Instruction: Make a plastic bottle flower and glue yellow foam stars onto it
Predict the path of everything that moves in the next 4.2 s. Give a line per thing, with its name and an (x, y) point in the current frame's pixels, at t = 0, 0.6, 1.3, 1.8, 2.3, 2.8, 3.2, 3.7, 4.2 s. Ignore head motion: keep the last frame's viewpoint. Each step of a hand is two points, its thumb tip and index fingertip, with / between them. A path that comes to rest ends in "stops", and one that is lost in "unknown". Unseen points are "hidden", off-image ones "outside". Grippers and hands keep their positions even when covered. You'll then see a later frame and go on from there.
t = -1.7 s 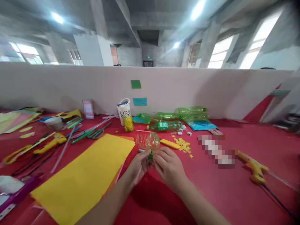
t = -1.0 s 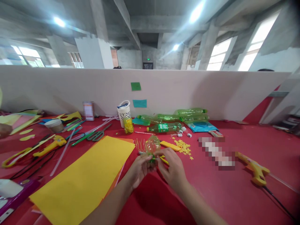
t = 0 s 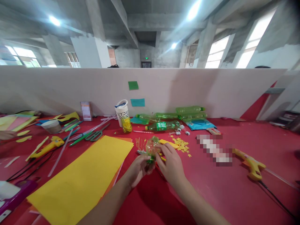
left hand: (151, 157)/(153, 159) (151, 155)/(154, 158) (150, 154)/(150, 155) (150, 153)/(150, 152) (150, 154)/(151, 152) (152, 155)/(154, 154) stops
right hand: (158, 153)/(155, 149) (156, 153)/(156, 157) (155, 157)/(152, 159) (161, 151)/(157, 148) (157, 153)/(153, 149) (160, 154)/(155, 146) (157, 153)/(156, 145) (159, 152)/(156, 143) (159, 152)/(155, 145)

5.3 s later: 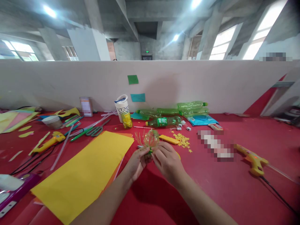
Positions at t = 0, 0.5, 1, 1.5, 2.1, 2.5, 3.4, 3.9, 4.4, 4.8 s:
right hand: (154, 154)/(152, 160) (154, 154)/(152, 155) (156, 151)/(152, 148) (152, 153)/(152, 160) (159, 149)/(155, 144) (157, 149)/(154, 141) (157, 150)/(156, 153) (153, 154)/(149, 157) (155, 152)/(152, 152) (160, 148)/(154, 144)

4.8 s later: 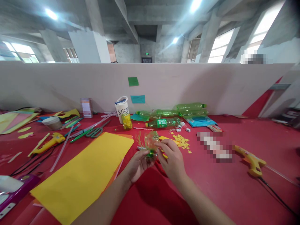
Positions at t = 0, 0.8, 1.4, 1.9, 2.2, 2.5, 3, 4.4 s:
right hand: (160, 149)/(154, 145) (159, 148)/(156, 148) (152, 156)/(149, 160) (156, 151)/(154, 154) (158, 151)/(154, 149) (160, 148)/(155, 145) (159, 149)/(156, 141) (158, 147)/(157, 145)

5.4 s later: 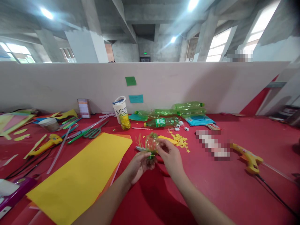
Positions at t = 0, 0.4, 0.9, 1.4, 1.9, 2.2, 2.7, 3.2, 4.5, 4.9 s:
left hand: (151, 154)/(155, 155) (151, 153)/(155, 155) (150, 152)/(155, 153) (147, 148)/(149, 150) (147, 148)/(148, 150) (149, 150)/(151, 151) (149, 153)/(153, 152) (151, 154)/(153, 155) stops
right hand: (158, 146)/(156, 141) (157, 147)/(156, 143) (157, 147)/(157, 148) (152, 155)/(148, 156) (152, 153)/(148, 157) (155, 153)/(151, 155) (157, 148)/(153, 144) (155, 149)/(154, 145) (157, 148)/(153, 142) (159, 146)/(154, 143)

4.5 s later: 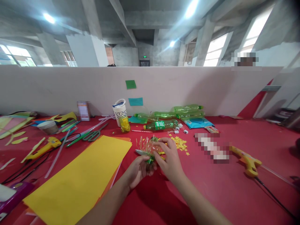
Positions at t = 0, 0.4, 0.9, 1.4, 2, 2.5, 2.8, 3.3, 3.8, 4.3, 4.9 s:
left hand: (150, 157)/(155, 158) (150, 156)/(154, 158) (150, 155)/(154, 158) (151, 156)/(155, 158) (151, 154)/(154, 160) (150, 154)/(155, 156) (148, 152)/(152, 153) (148, 156)/(151, 155) (148, 156)/(152, 157) (150, 157)/(154, 159) (148, 153)/(149, 154)
right hand: (157, 151)/(153, 145) (159, 149)/(154, 146) (157, 150)/(154, 146) (158, 149)/(154, 146) (156, 152)/(153, 150) (157, 153)/(154, 145) (153, 156)/(149, 149) (153, 159)/(148, 150) (155, 152)/(152, 146) (155, 152)/(153, 148) (153, 157)/(149, 160)

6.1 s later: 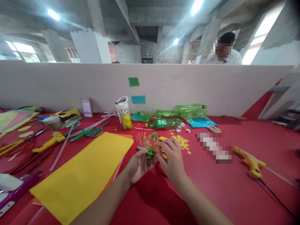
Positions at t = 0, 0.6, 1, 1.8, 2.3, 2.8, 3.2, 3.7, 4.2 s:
green plastic bottle flower with cut fringe: (150, 144) (151, 145) (150, 143) (149, 143) (148, 142) (146, 148) (145, 145) (145, 140) (148, 140)
left hand: (149, 151)/(154, 151) (150, 152)/(154, 155) (149, 150)/(153, 154) (149, 149)/(151, 152) (146, 149)/(151, 150) (147, 152)/(146, 141) (146, 150)/(145, 138) (147, 149)/(144, 144) (150, 150)/(148, 148)
right hand: (159, 148)/(155, 147) (159, 148)/(156, 146) (156, 150)/(155, 153) (154, 154)/(151, 157) (166, 150)/(162, 142) (171, 141)/(170, 136) (173, 138)/(171, 136) (151, 158)/(151, 145) (152, 155)/(146, 152)

